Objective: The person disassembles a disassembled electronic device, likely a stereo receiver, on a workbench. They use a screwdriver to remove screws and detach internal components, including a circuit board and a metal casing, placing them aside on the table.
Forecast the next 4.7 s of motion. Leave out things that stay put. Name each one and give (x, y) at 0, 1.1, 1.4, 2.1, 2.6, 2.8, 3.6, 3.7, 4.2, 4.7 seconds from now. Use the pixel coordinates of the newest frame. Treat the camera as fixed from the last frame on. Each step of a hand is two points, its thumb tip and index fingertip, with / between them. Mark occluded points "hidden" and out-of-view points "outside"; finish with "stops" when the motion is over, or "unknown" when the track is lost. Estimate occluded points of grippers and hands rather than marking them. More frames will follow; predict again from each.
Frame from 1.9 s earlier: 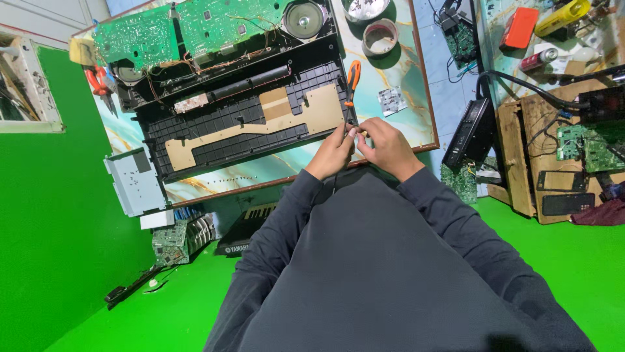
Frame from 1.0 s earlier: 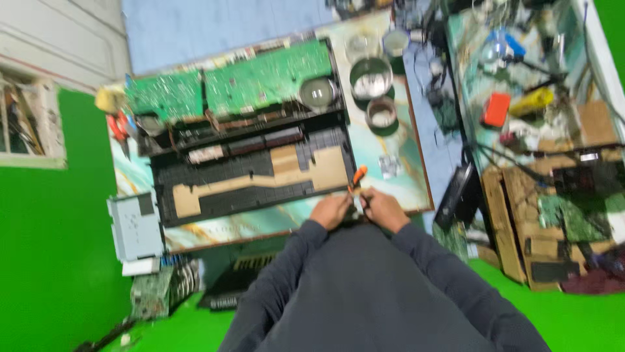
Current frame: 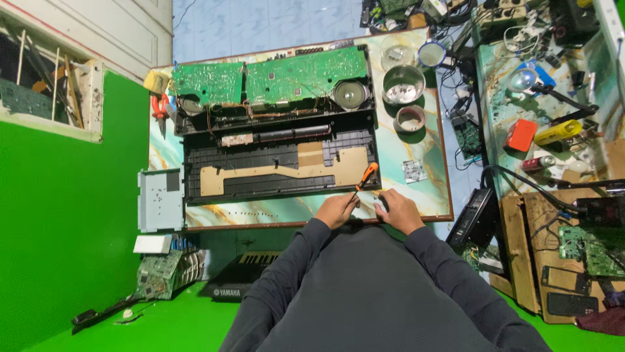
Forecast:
orange and black screwdriver: (362, 183) (351, 181) (357, 176) (272, 185) (254, 187) (251, 181) (262, 142) (261, 143) (258, 142) (241, 145)
left hand: (357, 201)/(356, 203) (348, 201)/(349, 200) (349, 201)/(343, 200) (260, 202)/(262, 193) (225, 188)/(230, 173) (227, 170)/(226, 153) (235, 139)/(231, 141) (235, 138)/(231, 142) (234, 138)/(231, 142) (222, 136)/(219, 136)
right hand: (376, 204)/(381, 196) (379, 199)/(382, 192) (362, 197)/(361, 189) (260, 196)/(257, 190) (217, 184)/(216, 177) (221, 169)/(220, 163) (237, 136)/(237, 132) (238, 137)/(237, 132) (234, 136)/(233, 131) (232, 139)/(229, 131)

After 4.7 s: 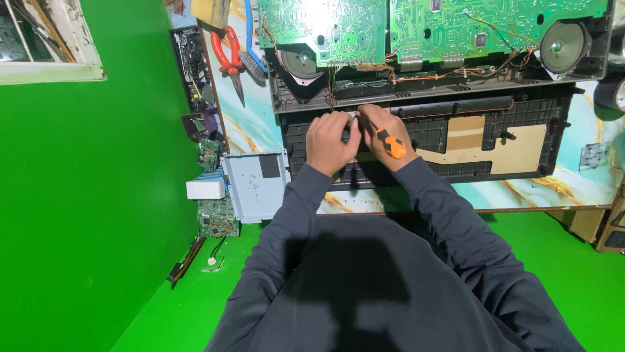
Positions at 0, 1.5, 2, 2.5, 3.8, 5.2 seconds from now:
orange and black screwdriver: (384, 137) (355, 157) (378, 146) (371, 141) (386, 133) (372, 130)
left hand: (356, 123)/(350, 122) (371, 158)/(380, 132) (369, 141)/(366, 129) (372, 140)/(365, 128) (363, 141)/(370, 116) (369, 139)/(374, 112)
right hand: (364, 122)/(362, 111) (362, 155)/(361, 148) (377, 155)/(384, 145) (371, 145)/(377, 131) (379, 142)/(383, 122) (378, 141)/(381, 126)

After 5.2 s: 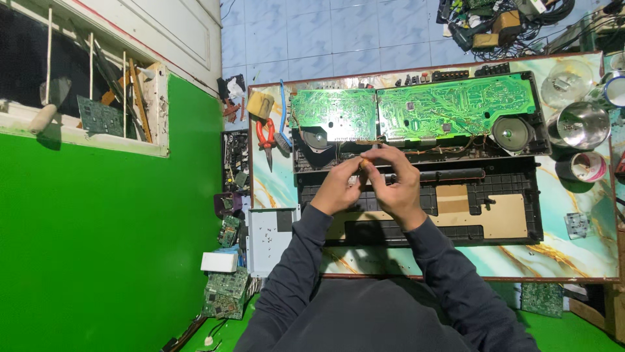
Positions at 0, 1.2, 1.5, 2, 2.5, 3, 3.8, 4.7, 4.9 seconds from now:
orange and black screwdriver: (364, 164) (358, 174) (360, 175) (363, 164) (366, 165) (371, 162) (370, 164) (383, 171) (382, 173)
right hand: (367, 166)/(367, 154) (357, 175)/(357, 163) (362, 172)/(364, 158) (365, 166)/(361, 149) (366, 162)/(364, 151) (368, 162)/(362, 147) (373, 169)/(366, 146) (363, 178)/(368, 175) (363, 178)/(368, 173)

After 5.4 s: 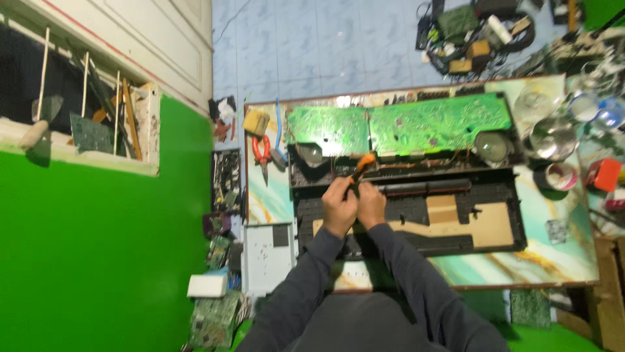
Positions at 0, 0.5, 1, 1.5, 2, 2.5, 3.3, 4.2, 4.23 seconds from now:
orange and black screwdriver: (359, 170) (341, 186) (375, 209) (484, 250) (521, 244) (516, 246) (509, 246) (522, 254) (521, 255)
left hand: (350, 188)/(352, 176) (346, 204)/(348, 205) (383, 227)/(384, 228) (495, 268)/(490, 265) (529, 262)/(522, 268) (520, 261)/(513, 263) (513, 260)/(506, 263) (521, 272)/(517, 272) (519, 272)/(515, 272)
right hand: (358, 194)/(360, 191) (354, 187)/(357, 184) (398, 230)/(399, 227) (530, 273)/(524, 261) (571, 270)/(570, 269) (544, 264)/(546, 261) (518, 265)/(522, 260) (527, 266)/(528, 258) (529, 266)/(530, 259)

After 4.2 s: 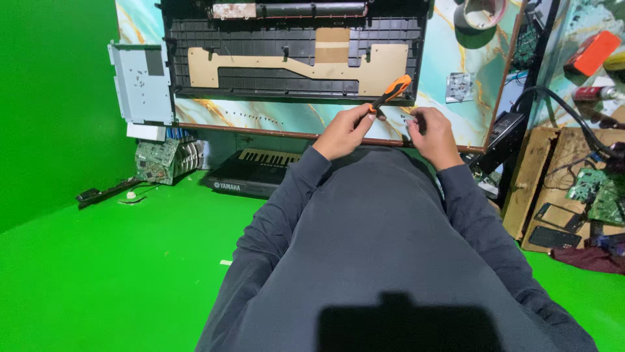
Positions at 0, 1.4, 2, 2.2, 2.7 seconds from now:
orange and black screwdriver: (383, 99) (286, 57) (283, 33) (286, 25) (279, 29)
left hand: (373, 117)/(375, 119) (236, 45)/(237, 13) (247, 11)/outside stops
right hand: (408, 121)/(413, 113) (232, 34)/(233, 26) (247, 7)/(246, 0) stops

